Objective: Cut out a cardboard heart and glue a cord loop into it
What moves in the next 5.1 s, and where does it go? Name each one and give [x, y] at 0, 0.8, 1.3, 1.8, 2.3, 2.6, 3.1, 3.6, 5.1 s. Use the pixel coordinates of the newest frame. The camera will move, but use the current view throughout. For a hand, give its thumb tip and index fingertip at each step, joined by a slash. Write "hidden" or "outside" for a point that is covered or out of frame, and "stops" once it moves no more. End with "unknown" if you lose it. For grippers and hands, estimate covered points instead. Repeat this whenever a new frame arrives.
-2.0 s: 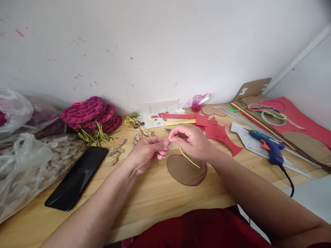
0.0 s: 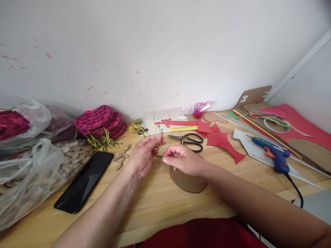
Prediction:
yellow and brown cord strands: [159, 149] [156, 150] [157, 150] [165, 137] [170, 144] [168, 147] [170, 148] [175, 151] [169, 146]
left hand: [162, 137]/[162, 137] [162, 136]/[160, 138] [162, 136]/[161, 138] [165, 139]/[164, 142] [163, 147]/[163, 150] [170, 148]/[168, 154] [173, 149]/[168, 153] [172, 154]/[171, 154] [163, 147]/[166, 149]
right hand: [163, 160]/[166, 161] [165, 160]/[167, 160] [170, 153]/[171, 153] [173, 147]/[175, 147] [174, 142]/[175, 142] [171, 147]/[171, 148] [171, 145]/[171, 147] [172, 142]/[175, 144] [175, 142]/[176, 145]

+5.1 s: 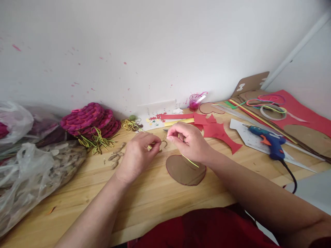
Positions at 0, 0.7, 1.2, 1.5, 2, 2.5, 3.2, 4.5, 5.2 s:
yellow and brown cord strands: [164, 141] [161, 134] [167, 134] [166, 136] [159, 137] [162, 140] [163, 136] [166, 145] [167, 144]
left hand: [158, 143]/[161, 145] [157, 136]/[155, 137] [162, 141]/[159, 143] [163, 143]/[160, 145] [159, 138]/[157, 140] [159, 141]/[158, 142] [162, 138]/[159, 140] [162, 146]/[165, 148] [165, 147]/[169, 149]
right hand: [170, 137]/[171, 140] [169, 141]/[170, 143] [172, 131]/[172, 133] [172, 131]/[174, 132] [167, 148]/[171, 149] [167, 146]/[167, 147] [161, 145]/[165, 147] [165, 140]/[166, 142] [166, 138]/[167, 140]

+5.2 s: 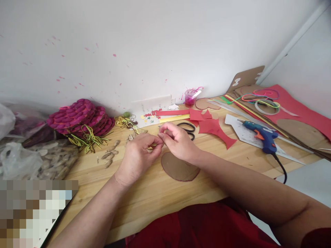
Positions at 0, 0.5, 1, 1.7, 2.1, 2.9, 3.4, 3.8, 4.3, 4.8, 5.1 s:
yellow and brown cord strands: [161, 141] [164, 142] [155, 131] [157, 141] [160, 143] [161, 143] [162, 139] [153, 131] [155, 136] [162, 143] [165, 143]
left hand: [159, 144]/[163, 146] [160, 143]/[163, 146] [148, 134]/[150, 135] [152, 145]/[155, 148] [155, 147]/[159, 150] [158, 146]/[161, 148] [158, 141]/[158, 141] [150, 134]/[151, 135] [150, 140]/[151, 140] [159, 146]/[163, 148] [161, 144]/[162, 145]
right hand: [160, 135]/[161, 136] [158, 133]/[163, 133] [155, 144]/[159, 145] [163, 139]/[160, 143] [161, 139]/[161, 142] [159, 137]/[161, 139] [158, 138]/[163, 137] [156, 141]/[160, 142] [159, 141]/[160, 144] [161, 138]/[162, 140] [160, 138]/[164, 137]

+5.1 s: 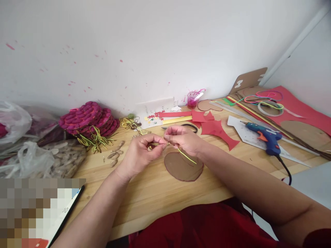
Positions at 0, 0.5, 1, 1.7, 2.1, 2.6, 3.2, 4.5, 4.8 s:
yellow and brown cord strands: [169, 143] [159, 132] [158, 133] [162, 140] [167, 145] [160, 140] [160, 136] [159, 132] [158, 132]
left hand: [165, 145]/[166, 145] [157, 135]/[157, 135] [154, 137]/[155, 138] [158, 142]/[160, 146] [161, 145]/[164, 147] [155, 142]/[158, 143] [155, 140]/[156, 141] [153, 136]/[154, 137] [155, 135]/[153, 135]
right hand: [163, 138]/[167, 138] [161, 142]/[165, 141] [160, 140]/[165, 141] [166, 138]/[166, 141] [165, 139]/[168, 140] [166, 138]/[165, 144] [166, 136]/[166, 140] [165, 135]/[165, 132] [163, 136]/[165, 133]

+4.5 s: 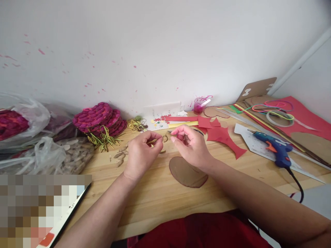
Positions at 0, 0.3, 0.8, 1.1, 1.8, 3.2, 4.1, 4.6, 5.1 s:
yellow and brown cord strands: [166, 136] [166, 135] [167, 137] [168, 142] [166, 137] [164, 140] [166, 136] stops
left hand: [160, 139]/[161, 140] [162, 138]/[161, 138] [165, 139]/[162, 140] [165, 145]/[166, 145] [161, 139]/[160, 139] stops
right hand: [173, 138]/[173, 136] [170, 140]/[172, 137] [173, 135]/[172, 126] [170, 142]/[167, 142] [173, 141]/[172, 143] [166, 149]/[165, 143] [164, 148]/[162, 142] [165, 154]/[165, 157] [170, 149]/[169, 150]

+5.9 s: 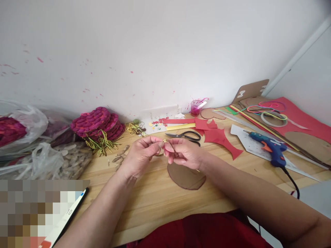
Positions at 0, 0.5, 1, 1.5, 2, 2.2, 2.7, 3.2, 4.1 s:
yellow and brown cord strands: [165, 141] [161, 138] [162, 141] [167, 146] [171, 149] [166, 140] [163, 142] [166, 148] [167, 142]
left hand: [164, 143]/[163, 145] [155, 141]/[155, 142] [155, 144]/[156, 145] [159, 150]/[163, 153] [165, 151]/[167, 151] [163, 142]/[163, 142] [157, 144]/[159, 146] [160, 153]/[164, 158] [161, 144]/[161, 144]
right hand: [165, 147]/[167, 150] [162, 147]/[165, 150] [167, 145]/[166, 147] [169, 141]/[170, 143] [167, 146]/[170, 145] [164, 153]/[169, 150] [164, 154]/[167, 154] [167, 147]/[168, 149] [165, 153]/[170, 153]

